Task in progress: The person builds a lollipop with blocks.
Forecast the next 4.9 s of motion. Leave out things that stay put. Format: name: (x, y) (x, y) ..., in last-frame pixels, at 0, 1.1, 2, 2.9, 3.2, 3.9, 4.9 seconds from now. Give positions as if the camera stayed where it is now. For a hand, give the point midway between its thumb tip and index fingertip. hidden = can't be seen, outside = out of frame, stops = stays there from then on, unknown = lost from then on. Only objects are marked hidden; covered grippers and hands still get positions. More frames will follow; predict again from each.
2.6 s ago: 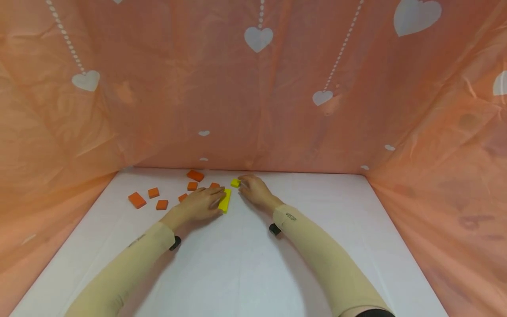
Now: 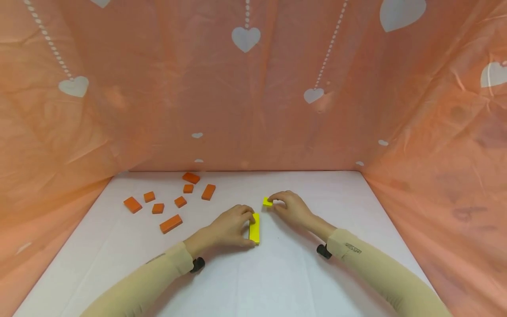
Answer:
small yellow square block: (268, 202) (259, 214) stops
left hand: (251, 234) (251, 242) (251, 243) (251, 243) (251, 243) (247, 236) (208, 191)
right hand: (267, 203) (258, 215) (255, 215) (254, 216) (254, 216) (255, 213) (254, 233)

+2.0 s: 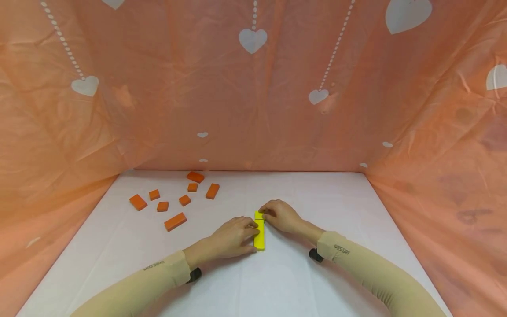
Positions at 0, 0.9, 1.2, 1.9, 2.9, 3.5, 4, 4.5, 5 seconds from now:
orange rectangular block: (212, 191) (212, 191) (212, 191) (212, 191) (212, 190) (212, 191) (213, 190) (219, 190) (243, 190)
left hand: (254, 242) (254, 242) (254, 242) (251, 235) (212, 190) (210, 194) (209, 194) (213, 191) (238, 194)
right hand: (258, 214) (258, 215) (258, 215) (259, 213) (257, 233) stops

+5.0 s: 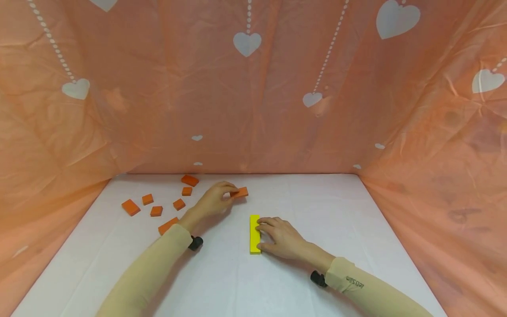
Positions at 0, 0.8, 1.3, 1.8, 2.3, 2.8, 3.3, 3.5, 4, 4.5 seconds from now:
orange rectangular block: (238, 193) (257, 209) stops
left hand: (234, 197) (251, 211) (249, 214) (249, 214) (250, 215) (250, 215) (246, 213) (235, 208) (194, 198) (177, 201)

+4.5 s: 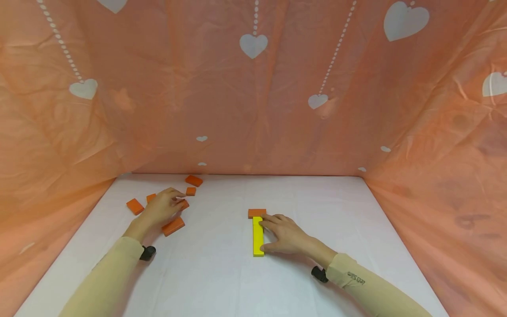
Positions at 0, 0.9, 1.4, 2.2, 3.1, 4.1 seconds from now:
small orange square block: (184, 204) (184, 204) (201, 196) (236, 194) (251, 204) (252, 205)
left hand: (181, 201) (181, 205) (199, 196) (235, 197) (250, 206) (251, 205)

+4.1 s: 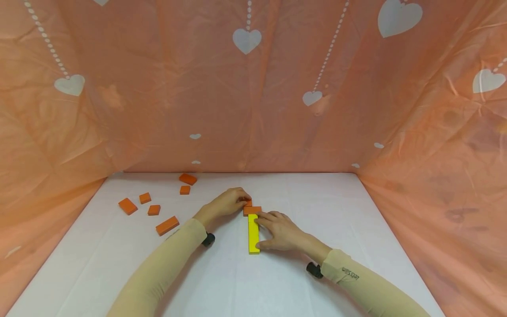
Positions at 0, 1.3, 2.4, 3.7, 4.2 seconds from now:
small orange square block: (185, 189) hidden (184, 189) (216, 184) (240, 188)
left hand: (246, 203) (206, 182) (185, 190) (214, 184) (238, 190)

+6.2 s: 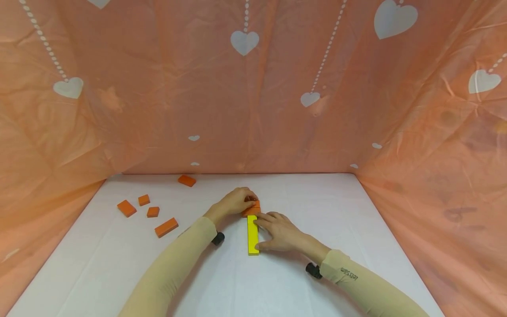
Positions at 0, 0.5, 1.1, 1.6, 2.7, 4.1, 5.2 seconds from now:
orange rectangular block: (166, 227) (166, 227) (166, 227) (166, 227) (170, 228) (224, 204) (237, 202)
left hand: (253, 203) (253, 203) (231, 189) (192, 198) (171, 229) (223, 205) (237, 204)

